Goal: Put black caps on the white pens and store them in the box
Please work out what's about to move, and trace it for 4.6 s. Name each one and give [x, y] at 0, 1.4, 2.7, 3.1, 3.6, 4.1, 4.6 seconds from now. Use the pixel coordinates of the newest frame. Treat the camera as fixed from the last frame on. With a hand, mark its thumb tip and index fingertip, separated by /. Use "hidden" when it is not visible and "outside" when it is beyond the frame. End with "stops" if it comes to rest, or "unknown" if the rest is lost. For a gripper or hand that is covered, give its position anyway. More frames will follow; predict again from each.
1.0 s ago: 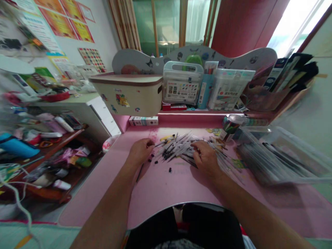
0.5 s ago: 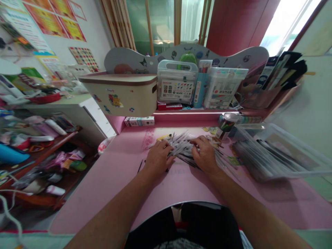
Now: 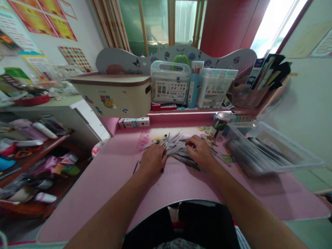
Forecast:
white pen: hidden [160, 144] [161, 139] [163, 145] [172, 149] stops
small black cap: [162, 171] [162, 171] [162, 171] [173, 158] [186, 143] [184, 145] [184, 145]
left hand: [166, 155]/[166, 156] [159, 147]/[161, 146] [159, 147]/[160, 145] [162, 152]/[162, 150] [164, 156]/[164, 154] stops
right hand: [188, 147]/[185, 148] [190, 146]/[191, 142] [168, 167]/[166, 168] [165, 174]/[166, 177] [187, 143]/[188, 141] [185, 145]/[184, 144] [184, 145]/[183, 144]

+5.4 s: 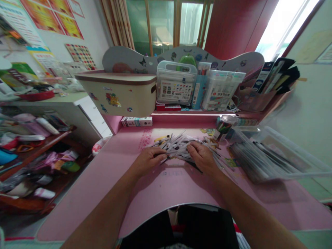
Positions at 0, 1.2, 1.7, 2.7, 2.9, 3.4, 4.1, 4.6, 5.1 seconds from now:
white pen: [175, 153] [175, 152] [175, 152] [175, 152] [174, 152] [175, 152] [169, 156] [173, 147] [187, 143]
left hand: [165, 156]/[170, 156] [165, 156]/[169, 156] [165, 156]/[169, 156] [164, 155]/[169, 153] [164, 155]/[168, 153] [165, 156]/[169, 155] [156, 158]/[160, 153] [145, 159]/[146, 160] [150, 150]/[153, 150]
right hand: [187, 146]/[187, 153] [187, 148]/[186, 152] [188, 148]/[186, 152] [185, 147]/[188, 158] [184, 149]/[185, 155] [186, 150]/[183, 147] [180, 156]/[179, 160] [183, 153]/[181, 151] [192, 154]/[188, 150]

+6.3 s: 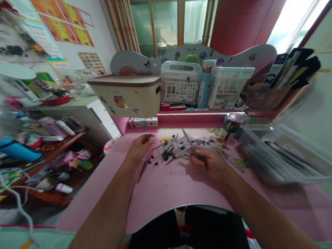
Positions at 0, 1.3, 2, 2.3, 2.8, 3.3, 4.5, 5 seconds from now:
white pen: [190, 145] [179, 160] [181, 161] [189, 170] [191, 151] [265, 112] hidden hidden
left hand: [155, 141]/[154, 138] [166, 144]/[165, 156] [169, 144]/[168, 155] [174, 146]/[172, 157] [178, 149]/[177, 159] [169, 144]/[168, 143] stops
right hand: [194, 153]/[192, 156] [183, 169]/[181, 170] [182, 164]/[187, 171] [184, 161]/[186, 171] [184, 156]/[180, 154] [261, 134]/[257, 132] [238, 145]/[231, 145] [197, 146]/[193, 147]

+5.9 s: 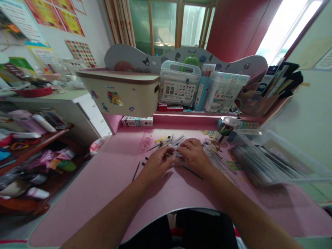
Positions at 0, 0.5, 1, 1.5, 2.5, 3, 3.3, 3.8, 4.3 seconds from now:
white pen: hidden hidden hidden hidden hidden hidden [180, 158] [163, 138] [166, 141]
left hand: [176, 159]/[178, 153] [167, 148]/[169, 145] [166, 148]/[167, 146] [165, 148]/[166, 147] [162, 151]/[167, 148] [166, 152]/[170, 152] [171, 159]/[174, 159] [166, 147]/[164, 148] [168, 150]/[165, 149]
right hand: [175, 160]/[176, 153] [194, 168]/[194, 171] [192, 169]/[192, 172] [193, 160]/[192, 162] [198, 158]/[194, 159] [199, 160]/[197, 159] [190, 156]/[189, 154] [171, 164]/[170, 166] [165, 166]/[165, 165]

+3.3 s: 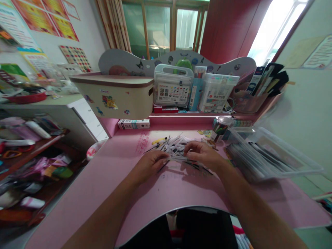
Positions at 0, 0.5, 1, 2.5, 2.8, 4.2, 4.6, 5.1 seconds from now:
white pen: [176, 158] [159, 139] [162, 142] [172, 153] stops
left hand: [167, 160]/[171, 160] [162, 148]/[160, 149] [164, 151]/[162, 150] [164, 161]/[168, 161] stops
right hand: [186, 156]/[185, 154] [168, 165]/[167, 167] [162, 167]/[162, 166] [183, 147]/[180, 145] [183, 148]/[180, 146] [183, 150]/[183, 153] stops

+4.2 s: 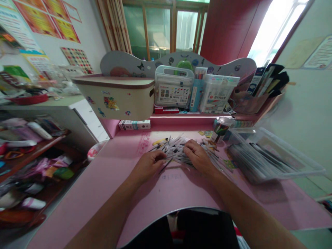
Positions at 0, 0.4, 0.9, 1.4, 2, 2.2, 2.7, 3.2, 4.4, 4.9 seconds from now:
white pen: [174, 154] [174, 154] [174, 154] [175, 154] [174, 152] [166, 144] [162, 143] [160, 143] [161, 151] [165, 152]
left hand: [165, 162]/[169, 162] [164, 162]/[168, 161] [164, 162]/[168, 162] [165, 162]/[169, 162] [165, 161]/[168, 159] [163, 152]/[163, 152] [159, 151]/[159, 149] [162, 147]/[161, 150] [167, 152]/[164, 150] [168, 150]/[167, 150]
right hand: [184, 151]/[184, 153] [184, 152]/[184, 154] [183, 153]/[183, 154] [183, 152]/[184, 155] [188, 145]/[187, 148] [198, 137]/[196, 136] [192, 153]/[187, 150] [190, 149]/[188, 148] [177, 158]/[174, 159] [176, 159]/[176, 160]

